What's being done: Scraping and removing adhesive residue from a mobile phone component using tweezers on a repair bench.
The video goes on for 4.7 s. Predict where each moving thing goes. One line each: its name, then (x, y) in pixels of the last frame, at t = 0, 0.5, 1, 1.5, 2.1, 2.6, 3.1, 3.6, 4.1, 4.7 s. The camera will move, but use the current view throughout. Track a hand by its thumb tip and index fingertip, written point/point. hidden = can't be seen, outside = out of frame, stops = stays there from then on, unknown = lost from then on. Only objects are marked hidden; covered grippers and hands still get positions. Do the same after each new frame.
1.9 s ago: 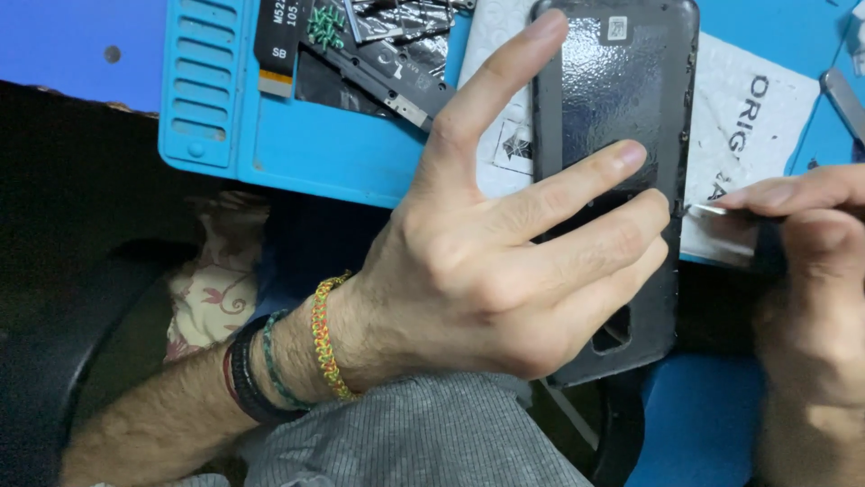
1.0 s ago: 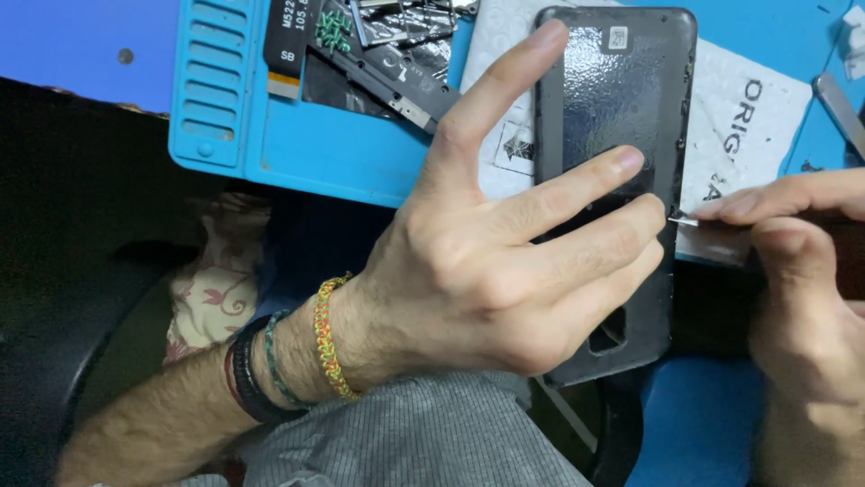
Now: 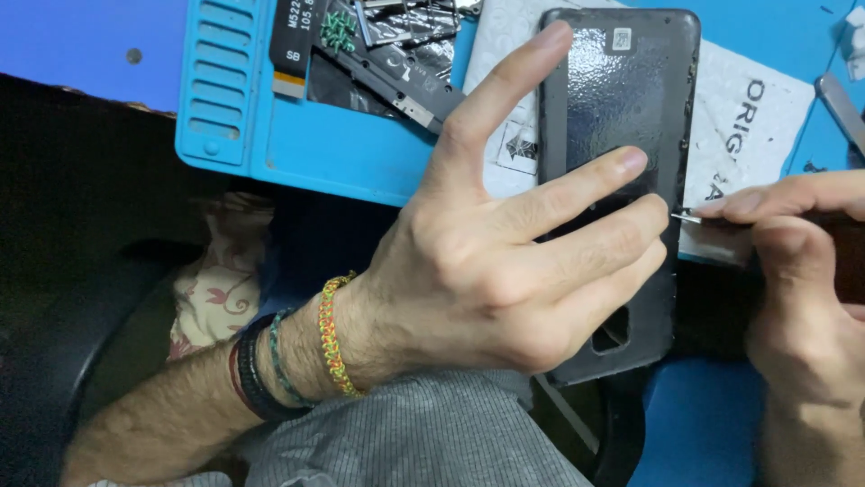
black phone back cover: (614, 192) (610, 194) (610, 197) (610, 197) (612, 202) (603, 190) (635, 176) (635, 176) (635, 176) hidden
black metal tweezers: (757, 225) (757, 234) (777, 211) (777, 232) (760, 241) (852, 261) outside outside outside outside
left hand: (668, 219)/(632, 232) (666, 217)/(629, 232) (667, 219)/(628, 238) (660, 222)/(632, 237) (655, 225)/(632, 242) outside/(666, 224) outside outside outside outside
right hand: (780, 207)/(748, 209) (791, 210)/(751, 207) (833, 213)/(778, 201) (798, 246)/(767, 207) (799, 227)/(754, 222) outside/(836, 237) outside outside/(860, 334) outside/(862, 316) outside

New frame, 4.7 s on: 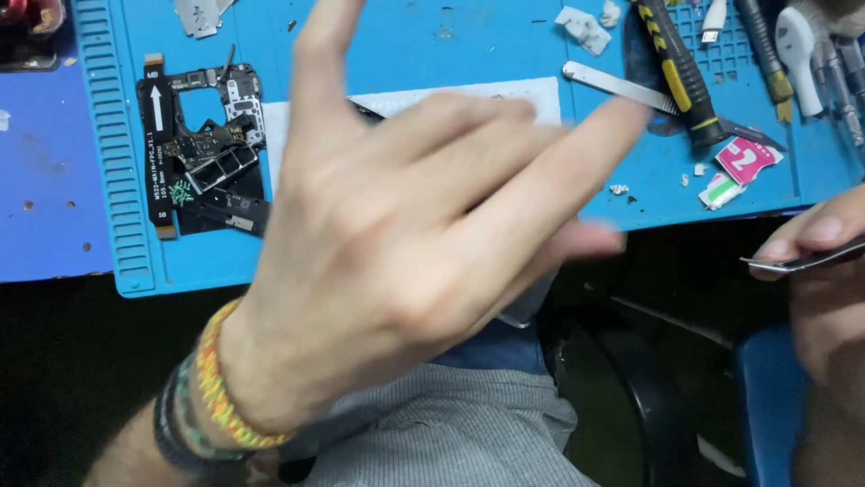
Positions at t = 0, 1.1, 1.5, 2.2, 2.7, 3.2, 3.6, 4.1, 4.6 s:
black phone back cover: hidden (387, 272) (382, 267) (370, 268) (365, 271) (374, 269) (377, 269) (385, 270) (388, 269)
black metal tweezers: (827, 257) (575, 174) (558, 189) (556, 200) (552, 207) (546, 194) stops
left hand: (632, 257)/(619, 144) (348, 224)/(368, 229) (348, 225)/(373, 235) (331, 242)/(371, 236) (321, 232)/(363, 239) (331, 222)/(364, 240) (335, 224)/(365, 238) (347, 226)/(371, 242) (352, 226)/(376, 242)
right hand: (861, 292)/(811, 228) (531, 174)/(567, 151) (537, 187)/(563, 168) (540, 191)/(557, 188) (535, 196)/(549, 192) (529, 180)/(544, 185) (519, 175)/(534, 185) (521, 174)/(536, 181) (513, 178)/(529, 181)

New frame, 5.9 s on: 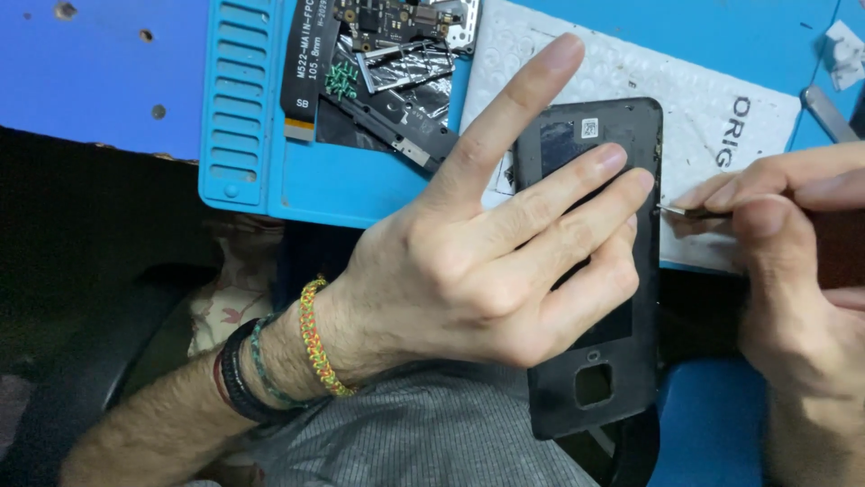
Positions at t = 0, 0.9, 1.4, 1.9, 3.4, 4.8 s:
black phone back cover: (591, 266) (595, 266) (594, 269) (592, 270) (588, 268) (627, 265)
black metal tweezers: (770, 211) (776, 210) (773, 221) (771, 225) (780, 201) outside
left hand: (637, 218)/(602, 230) (638, 221)/(605, 231) (637, 224)/(605, 232) (637, 223)/(604, 232) (636, 222)/(604, 235) outside
right hand: (748, 192)/(726, 199) (751, 192)/(726, 195) (744, 192)/(728, 206) (751, 188)/(725, 202) (766, 167)/(739, 178) outside

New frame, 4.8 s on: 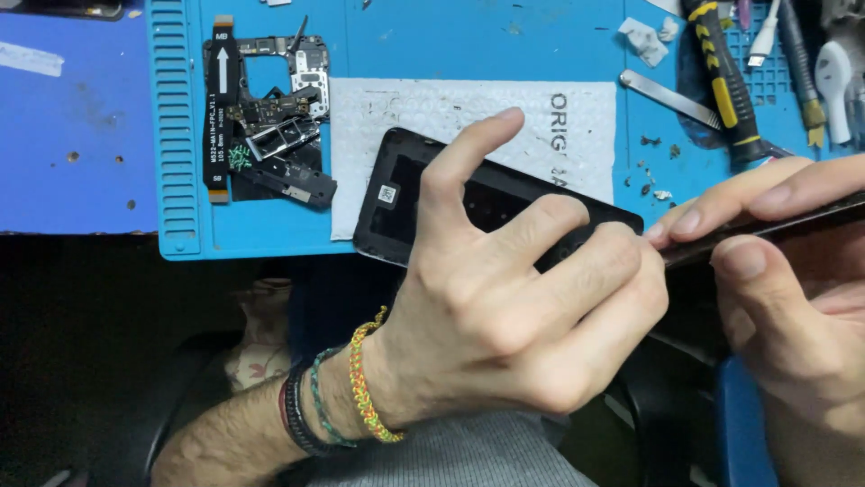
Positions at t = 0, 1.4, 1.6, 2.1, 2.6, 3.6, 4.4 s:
black phone back cover: (497, 233) (497, 233) (497, 233) (531, 250) (440, 235) (368, 209) (377, 216)
black metal tweezers: (777, 227) (685, 312) (693, 304) (745, 294) (654, 393) (620, 155) (620, 166)
left hand: (637, 232)/(618, 274) (706, 150)/(698, 207) (732, 120)/(714, 162) (594, 288)/(548, 200) (455, 243)/(465, 236) (413, 241)/(465, 194) (428, 246)/(476, 188)
right hand: (741, 242)/(774, 203) (605, 309)/(668, 324) (612, 305)/(674, 318) (647, 295)/(702, 313) (614, 412)/(627, 407) (577, 154)/(614, 129) (569, 167)/(616, 156)

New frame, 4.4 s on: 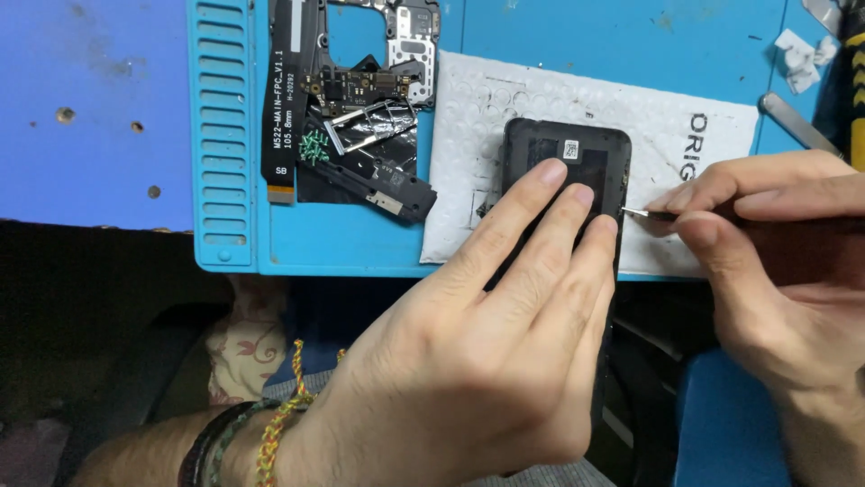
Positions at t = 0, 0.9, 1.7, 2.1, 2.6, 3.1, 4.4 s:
black phone back cover: (557, 295) (569, 316) (562, 311) stops
black metal tweezers: (760, 216) (781, 213) (776, 212) (780, 213) (796, 205) (787, 205) (799, 223)
left hand: (588, 323)/(619, 236) (598, 303)/(616, 257) (594, 308)/(613, 260) (591, 308)/(613, 260) (595, 304)/(614, 263) (600, 300)/(613, 267) (607, 294)/(614, 274)
right hand: (689, 204)/(755, 203) (682, 188)/(720, 205) (683, 195)/(748, 192) (681, 200)/(746, 196) (689, 187)/(732, 198) (685, 182)/(718, 198) (709, 210)/(753, 217)

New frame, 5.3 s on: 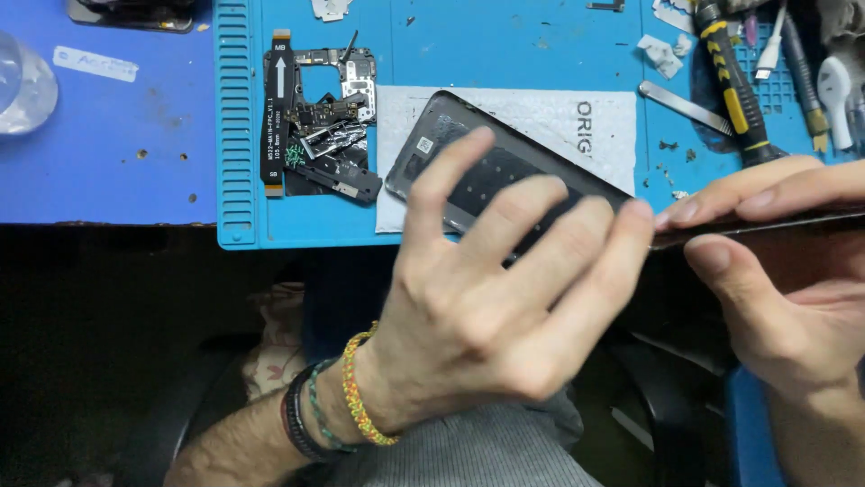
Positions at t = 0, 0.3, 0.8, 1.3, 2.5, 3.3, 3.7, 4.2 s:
black phone back cover: (514, 196) (514, 196) (514, 196) (528, 205) (488, 264) (497, 263) (496, 265) (493, 269)
black metal tweezers: (770, 226) (806, 268) (861, 282) (836, 265) (651, 138) (631, 162) (632, 156) (632, 154)
left hand: (638, 249)/(627, 207) (663, 250)/(651, 274) (699, 158)/(736, 164) (694, 321)/(641, 175) (485, 233)/(490, 239) (496, 265)/(494, 280) (500, 261)/(499, 277) (488, 245)/(483, 281)
right hand: (702, 240)/(758, 212) (804, 270)/(827, 234) outside/(831, 260) (843, 254)/(809, 244) (583, 152)/(627, 134) (578, 162)/(621, 154) (575, 160)/(616, 148) (576, 157)/(619, 144)

